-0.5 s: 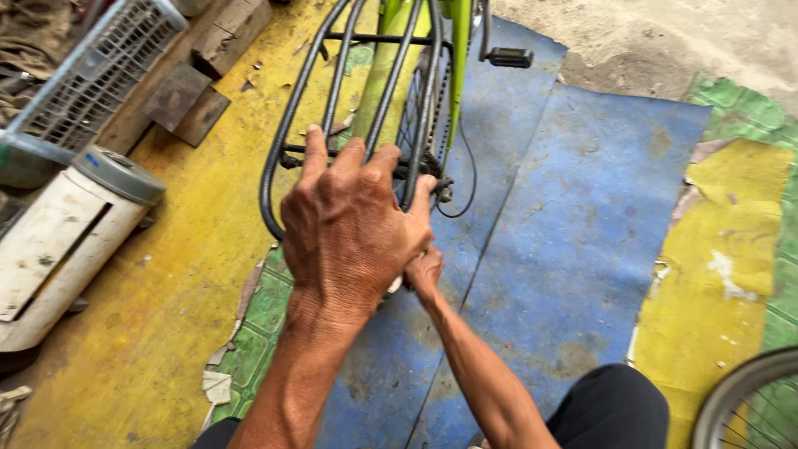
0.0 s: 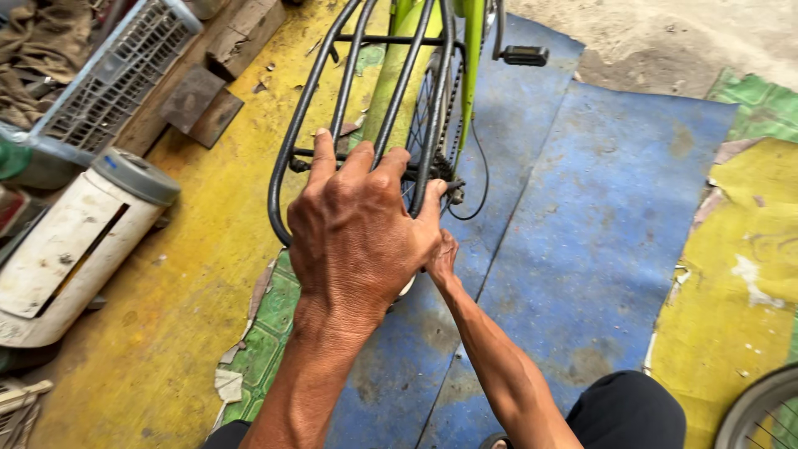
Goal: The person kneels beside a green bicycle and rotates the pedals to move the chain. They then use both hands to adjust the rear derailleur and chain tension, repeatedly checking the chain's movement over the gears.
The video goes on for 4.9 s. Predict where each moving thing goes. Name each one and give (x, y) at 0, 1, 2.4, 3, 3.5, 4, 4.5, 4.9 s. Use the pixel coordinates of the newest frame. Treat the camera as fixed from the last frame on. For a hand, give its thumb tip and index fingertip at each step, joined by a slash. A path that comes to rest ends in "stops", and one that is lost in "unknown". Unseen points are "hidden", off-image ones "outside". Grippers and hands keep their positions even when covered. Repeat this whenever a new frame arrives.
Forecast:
brown cleaning rag: hidden hidden (413, 295) (402, 303) (415, 296) (423, 250) (439, 161) (355, 65)
left hand: (437, 189)/(403, 156) (434, 187)/(401, 157) (437, 185)/(402, 164) (438, 167)/(402, 148) (461, 156)/(411, 131) (455, 145)/(416, 141) (410, 77)/(409, 107) (346, 74)/(364, 85)
right hand: (416, 225)/(429, 232) (417, 234)/(417, 236) (416, 254)/(413, 245) (406, 263)/(401, 250) (418, 261)/(415, 251) (374, 277)/(368, 264) (470, 150)/(473, 119) (373, 81)/(375, 66)

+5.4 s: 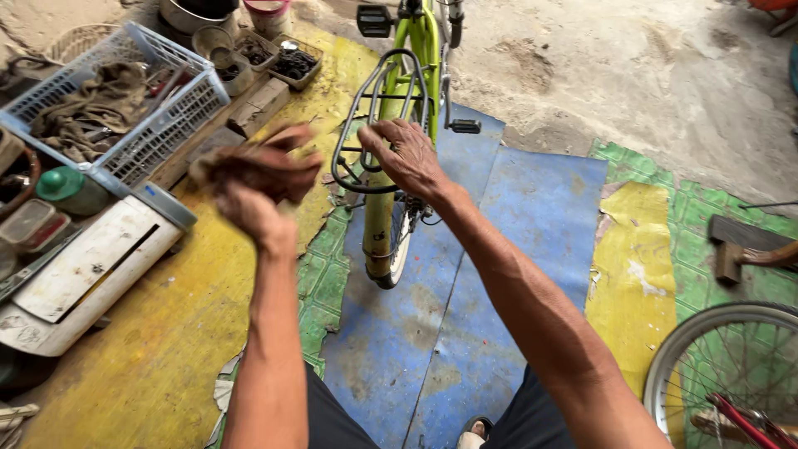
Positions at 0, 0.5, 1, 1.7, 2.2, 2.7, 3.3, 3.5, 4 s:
brown cleaning rag: (259, 168) (340, 245) (350, 261) (359, 277) (378, 279) (393, 280) (394, 274) (399, 276) (400, 282)
left hand: (232, 164)/(243, 158) (327, 230)/(328, 226) (350, 247)/(356, 246) (358, 244)/(365, 251) (372, 262)/(378, 270) (400, 276)/(401, 275) (403, 267)/(404, 263) (407, 268)/(413, 267) (406, 267)/(413, 269)
right hand: (362, 129)/(368, 124) (346, 166)/(357, 146) (338, 207)/(350, 180) (351, 209)/(379, 189) (354, 203)/(367, 178) (359, 202)/(374, 177) (358, 214)/(374, 175) (365, 209)/(376, 186) (364, 210)/(382, 198)

